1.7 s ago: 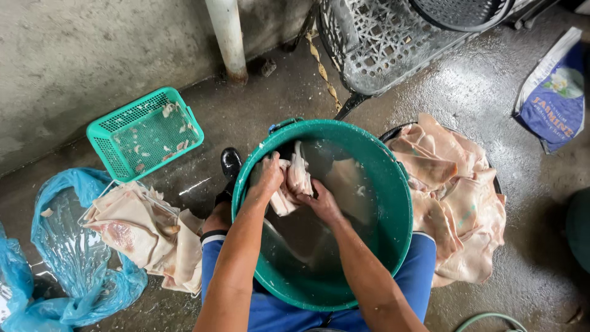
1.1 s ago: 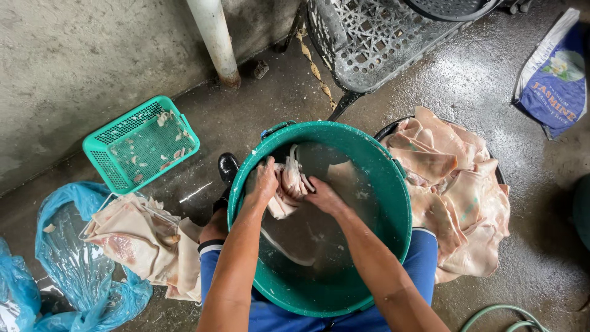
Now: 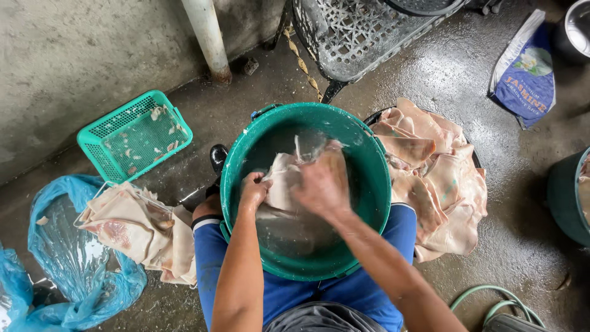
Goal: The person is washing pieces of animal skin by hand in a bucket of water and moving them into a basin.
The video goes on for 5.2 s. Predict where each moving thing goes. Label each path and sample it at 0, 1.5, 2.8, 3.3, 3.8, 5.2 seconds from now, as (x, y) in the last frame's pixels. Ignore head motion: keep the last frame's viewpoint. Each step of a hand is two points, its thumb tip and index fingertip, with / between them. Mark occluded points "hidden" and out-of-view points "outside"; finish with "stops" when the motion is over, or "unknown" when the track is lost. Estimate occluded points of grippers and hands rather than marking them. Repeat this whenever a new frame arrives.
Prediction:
bunch of pale animal skin pieces: (284, 183) (291, 189) (290, 189) (282, 188) (296, 197) (292, 199)
pinkish animal skin piece: (332, 168) (357, 179) (333, 182) hidden hidden hidden
left hand: (271, 181)/(265, 174) (266, 179)/(250, 168) (277, 186)/(274, 193) (276, 190)/(264, 190) (289, 207)/(282, 201) (277, 190)/(275, 193)
right hand: (298, 187)/(306, 161) (379, 185)/(367, 169) (336, 162)/(338, 161) (305, 179)/(311, 175) (317, 156)/(334, 138) (314, 192)/(314, 177)

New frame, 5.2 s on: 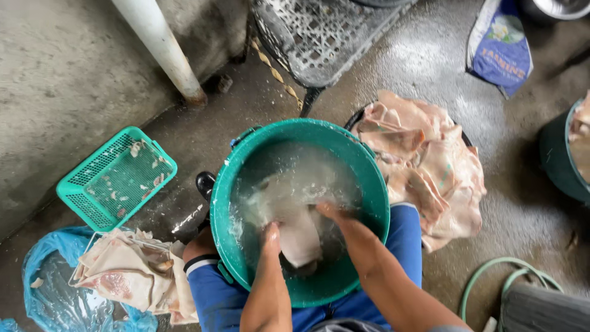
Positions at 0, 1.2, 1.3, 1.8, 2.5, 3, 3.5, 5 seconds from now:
bunch of pale animal skin pieces: (293, 221) (289, 232) (290, 234) (294, 218) (284, 207) (308, 197) (298, 227) (326, 229)
left hand: (277, 216)/(275, 218) (284, 225)/(277, 225) (285, 222)/(281, 222) (279, 218)/(279, 218) (276, 208)/(272, 204) (312, 226)/(313, 206) (304, 224)/(301, 203) (282, 223)/(300, 192)
right hand: (314, 211)/(312, 195) (331, 194)/(330, 188) (335, 197)/(330, 186) (317, 210)/(318, 206) (300, 216)/(299, 207) (340, 236)/(345, 204) (335, 252)/(336, 229) (383, 259)/(386, 266)

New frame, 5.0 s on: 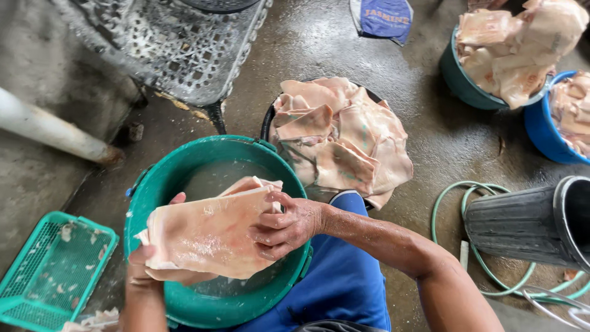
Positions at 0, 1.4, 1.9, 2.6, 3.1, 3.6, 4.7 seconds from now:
bunch of pale animal skin pieces: (212, 232) (349, 107) (346, 108) (354, 100) stops
left hand: (150, 247)/(176, 209) (352, 111)/(343, 90) (348, 118)/(343, 104) (217, 235)/(209, 221) (198, 270)/(194, 262) (187, 273)/(186, 270) (187, 270)/(186, 268)
right hand: (264, 238)/(261, 244) (366, 127)/(363, 113) (372, 130)/(359, 117) (275, 196)/(265, 187) (284, 202)/(279, 197) (280, 204)/(277, 200) (281, 206)/(282, 197)

